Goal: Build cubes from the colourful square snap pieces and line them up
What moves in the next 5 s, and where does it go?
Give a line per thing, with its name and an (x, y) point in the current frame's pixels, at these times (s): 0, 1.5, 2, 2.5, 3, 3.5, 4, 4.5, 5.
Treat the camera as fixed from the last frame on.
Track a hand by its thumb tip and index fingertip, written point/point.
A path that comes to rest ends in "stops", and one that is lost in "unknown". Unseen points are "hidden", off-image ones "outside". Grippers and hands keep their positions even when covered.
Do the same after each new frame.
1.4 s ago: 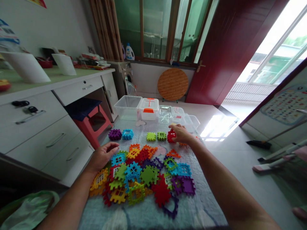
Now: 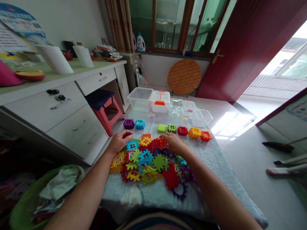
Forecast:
red window snap piece: (156, 144) (156, 144) (150, 147) (151, 144) (166, 142) (161, 142) (173, 146) (170, 144) (170, 144)
right hand: (166, 145)/(159, 139) (172, 143)/(170, 143) (153, 146)/(150, 143) (155, 143)/(154, 136) (164, 148)/(164, 147) (166, 141)/(163, 142) (172, 150)/(172, 147) (169, 146)/(169, 139) (169, 147)/(169, 139)

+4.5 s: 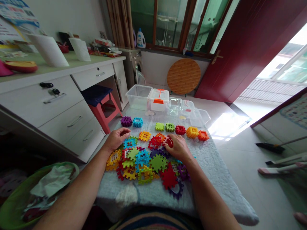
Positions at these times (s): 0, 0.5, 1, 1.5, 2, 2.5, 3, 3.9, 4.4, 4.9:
red window snap piece: (168, 142) (168, 143) (183, 125) (180, 129) stops
red open-frame snap piece: (155, 143) (155, 143) (155, 143) (155, 143) (155, 143) (155, 143) (155, 143) (155, 142) (167, 141) (167, 140)
right hand: (166, 145)/(167, 138) (167, 146)/(167, 138) (183, 128)/(181, 120) (182, 133)/(178, 124) (178, 132)/(175, 123) (161, 144)/(158, 138) (171, 143)/(169, 142) (158, 140)/(157, 139) (171, 138)/(170, 139) (166, 144)/(166, 134)

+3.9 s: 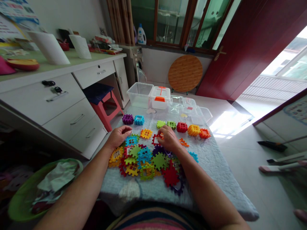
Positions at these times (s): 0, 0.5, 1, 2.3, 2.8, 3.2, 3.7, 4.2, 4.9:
red open-frame snap piece: (157, 139) (168, 138) (169, 137) (185, 122) (183, 125) stops
right hand: (159, 137)/(158, 137) (172, 136)/(172, 137) (167, 142)/(168, 132) (185, 126)/(183, 116) (185, 129)/(181, 119) (184, 130)/(180, 118) (189, 143)/(187, 141) (190, 143)/(188, 142) (192, 143)/(189, 141)

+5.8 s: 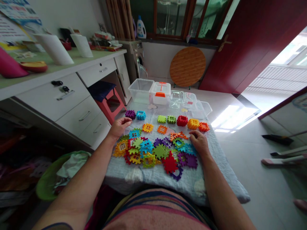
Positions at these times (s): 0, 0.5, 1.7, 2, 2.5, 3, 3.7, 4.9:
dark purple solid snap piece: hidden hidden (162, 132) (162, 132) (162, 132) (162, 132) (163, 128) (164, 140)
dark purple open-frame snap piece: (166, 142) (166, 142) (166, 142) (166, 142) (169, 134) (167, 126) (173, 131) hidden
green solid snap piece: (161, 151) (161, 151) (163, 139) (163, 141) stops
lime open-frame snap piece: (149, 160) (149, 160) (154, 151) (159, 160) stops
left hand: (133, 122)/(131, 121) (145, 172)/(146, 146) (150, 142)/(150, 134) (154, 149)/(155, 140) (159, 164)/(162, 152) (155, 152)/(157, 144) (162, 130)/(164, 127) (164, 146)/(165, 137)
right hand: (191, 136)/(189, 134) (185, 138)/(183, 136) (163, 149)/(162, 142) (170, 143)/(169, 144) (171, 140)/(166, 131) (169, 131)/(164, 122) (173, 137)/(170, 125) (176, 132)/(173, 127)

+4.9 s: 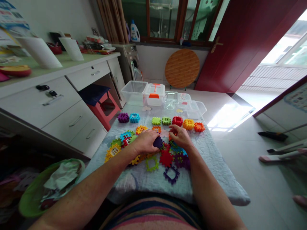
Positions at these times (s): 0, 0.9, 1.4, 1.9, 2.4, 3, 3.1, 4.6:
dark purple solid snap piece: (158, 142) (146, 117) (147, 120) stops
green solid snap piece: (157, 144) (157, 144) (157, 144) (157, 144) (157, 144) (163, 137) (167, 137) hidden
left hand: (158, 149)/(159, 139) (146, 123)/(147, 116) (144, 125)/(147, 121) (145, 123)/(149, 115) (153, 135)/(155, 130) (151, 135)/(154, 132) (151, 138)/(154, 135) (154, 142)/(152, 134)
right hand: (171, 134)/(168, 129) (172, 133)/(169, 129) (172, 133)/(168, 130) (171, 134)/(168, 130) (166, 139)/(162, 134) (166, 142)/(164, 133) (169, 142)/(167, 132) (159, 139)/(159, 138)

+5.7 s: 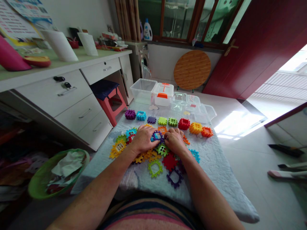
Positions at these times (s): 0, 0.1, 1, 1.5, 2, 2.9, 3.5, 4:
dark purple open-frame snap piece: (157, 136) (157, 135) (161, 134) (165, 141) (167, 141) (154, 118) stops
left hand: (159, 141)/(159, 132) (159, 140)/(158, 131) (163, 138)/(161, 132) (166, 148)/(165, 137) (168, 148)/(168, 138) (153, 122)/(156, 114) (150, 123)/(155, 118) (159, 129)/(162, 128)
right hand: (166, 140)/(164, 140) (166, 139)/(165, 141) (175, 135)/(173, 137) (178, 133)/(176, 135) stops

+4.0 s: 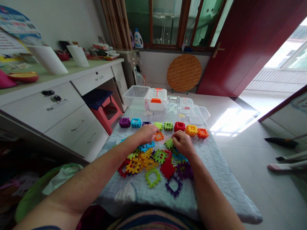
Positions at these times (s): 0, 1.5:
left hand: (154, 136)/(158, 134) (139, 139)/(141, 136)

